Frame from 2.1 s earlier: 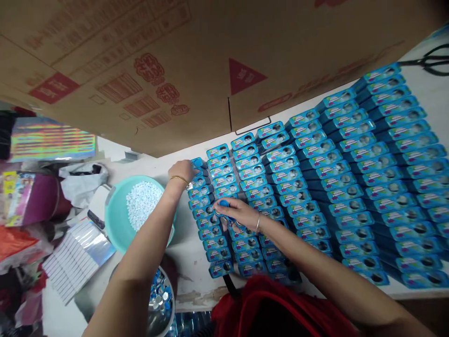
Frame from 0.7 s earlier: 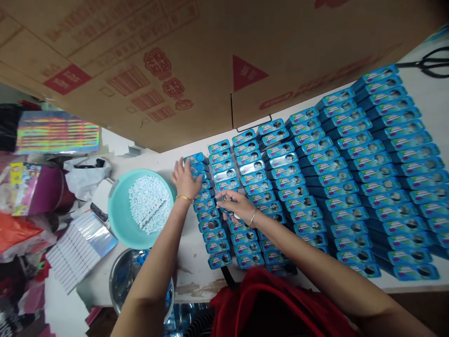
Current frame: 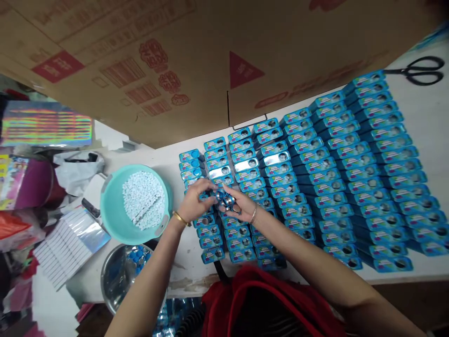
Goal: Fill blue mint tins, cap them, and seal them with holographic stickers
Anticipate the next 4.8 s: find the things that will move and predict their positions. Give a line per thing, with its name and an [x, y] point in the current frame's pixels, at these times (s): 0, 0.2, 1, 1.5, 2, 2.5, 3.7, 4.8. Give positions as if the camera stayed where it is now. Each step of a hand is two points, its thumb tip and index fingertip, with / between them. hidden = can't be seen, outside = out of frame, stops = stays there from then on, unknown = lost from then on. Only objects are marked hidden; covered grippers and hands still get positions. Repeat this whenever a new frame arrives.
handful of round blue caps: [225, 200] [223, 209] [225, 206] [227, 217] [225, 219] [227, 224] [230, 248] [235, 250]
left hand: [214, 193]/[216, 186] [218, 205]/[220, 200] [202, 180]/[195, 185] [221, 208]/[219, 206] [201, 190]/[196, 194] [218, 209]/[215, 202] [217, 227]/[217, 230] [218, 216]/[212, 216]
right hand: [220, 185]/[217, 194] [216, 191]/[213, 202] [220, 186]/[217, 203] [221, 197]/[219, 212] [220, 198]/[216, 210] [222, 201]/[217, 216] [224, 219]/[219, 238] [226, 225]/[222, 244]

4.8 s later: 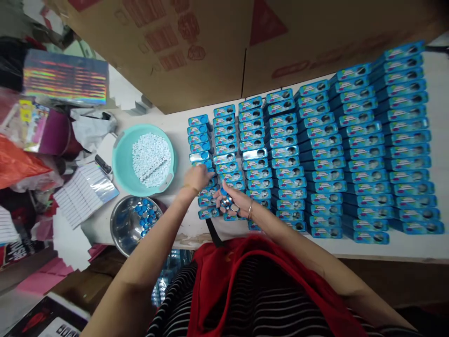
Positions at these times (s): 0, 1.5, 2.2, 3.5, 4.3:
handful of round blue caps: [226, 201] [236, 216] [236, 214] [241, 226] [240, 249]
left hand: [215, 176]/[210, 176] [210, 183]/[207, 179] [210, 181]/[204, 181] [215, 198]/[211, 200] [218, 218]/[218, 219]
right hand: [221, 180]/[215, 196] [230, 203]/[228, 211] [232, 205]/[229, 204] [231, 213]/[232, 217] [227, 234]/[228, 237]

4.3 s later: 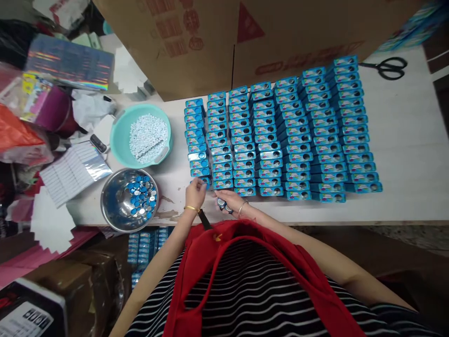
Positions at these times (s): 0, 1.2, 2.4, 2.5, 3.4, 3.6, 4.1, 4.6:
handful of round blue caps: [224, 205] [251, 206] [247, 182] [247, 183] [248, 183] [247, 182] [250, 174] [256, 167]
left hand: [206, 186]/[206, 186] [245, 205]/[245, 202] [242, 186]/[242, 183] [241, 184]/[241, 183] [243, 175]/[242, 175] [243, 177]/[246, 175] [224, 163]/[225, 163] [227, 163]/[217, 165]
right hand: [213, 192]/[214, 197] [241, 191]/[244, 196] [243, 175]/[242, 175] [243, 172]/[242, 174] [245, 164]/[239, 167] [244, 161]/[239, 163] [243, 162]/[244, 163] [251, 162]/[249, 158]

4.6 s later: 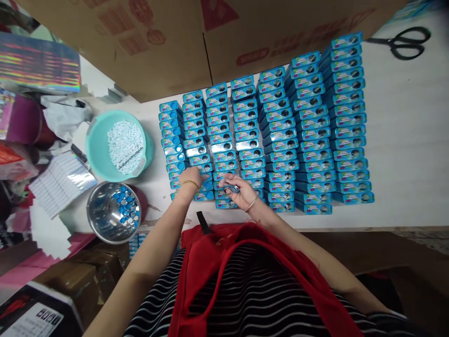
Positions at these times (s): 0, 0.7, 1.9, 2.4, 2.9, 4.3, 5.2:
handful of round blue caps: [232, 187] [225, 175] [220, 182] [221, 175] hidden hidden hidden
handful of round blue caps: hidden hidden hidden hidden hidden [134, 216] [116, 235]
left hand: [207, 176]/[198, 178] [212, 177]/[207, 176] [201, 160]/[199, 161] [208, 160]/[201, 163] [202, 155]/[201, 155] [136, 218]/[132, 211] [108, 242]/[100, 228]
right hand: [227, 182]/[225, 176] [221, 170]/[225, 164] [216, 166]/[215, 173] [236, 152]/[216, 162] unknown

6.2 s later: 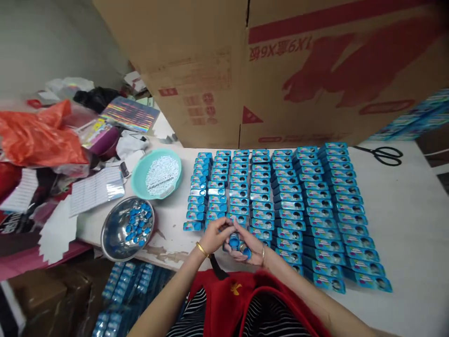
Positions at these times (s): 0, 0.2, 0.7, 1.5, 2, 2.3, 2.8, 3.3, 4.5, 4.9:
handful of round blue caps: [237, 244] [238, 217] [242, 196] [240, 188] [238, 187] [238, 189] [242, 183] [243, 180] [239, 185] [241, 183]
round blue cap: hidden [223, 198] [222, 186] [223, 177] stops
left hand: [236, 227]/[233, 228] [221, 193]/[220, 194] [222, 182]/[217, 183] [224, 175]/[223, 175] [229, 175]/[223, 178] [240, 185]/[236, 187] [221, 166]/[223, 165] [224, 167]/[223, 168] [232, 166]/[222, 166] [235, 175]/[235, 173]
right hand: [232, 219]/[229, 242] [234, 204]/[231, 210] [241, 184]/[237, 191] [239, 174]/[236, 185] [229, 185]/[234, 189] [233, 189]/[234, 188] [238, 173]/[238, 179] [234, 177]/[237, 179] [237, 171]/[233, 182] [240, 170]/[234, 182]

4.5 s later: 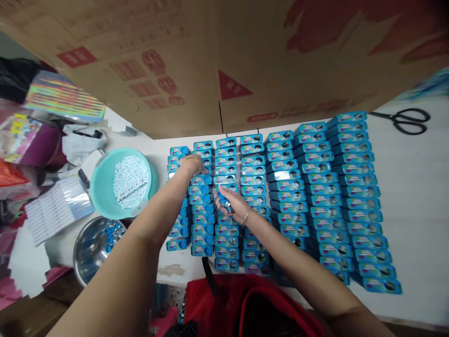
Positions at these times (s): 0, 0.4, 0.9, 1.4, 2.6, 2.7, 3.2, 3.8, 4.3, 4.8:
handful of round blue caps: [225, 201] [227, 197] [228, 193] [233, 187] [229, 183] [228, 183] [231, 179] [234, 174] [236, 168] [243, 169]
left hand: [215, 164]/[202, 167] [219, 183]/[218, 179] [205, 161]/[201, 161] [221, 172]/[220, 169] [207, 158]/[198, 152] [206, 158]/[197, 152] [231, 175]/[230, 178] [206, 144]/[200, 141] [233, 164]/[232, 163] [228, 139]/[222, 138]
right hand: [219, 184]/[216, 196] [223, 179]/[219, 194] [225, 179]/[221, 179] [230, 172]/[225, 175] [225, 170]/[221, 168] [223, 170]/[219, 167] [228, 162]/[226, 160] [231, 158]/[225, 164] [234, 153]/[233, 152] [245, 151]/[236, 150]

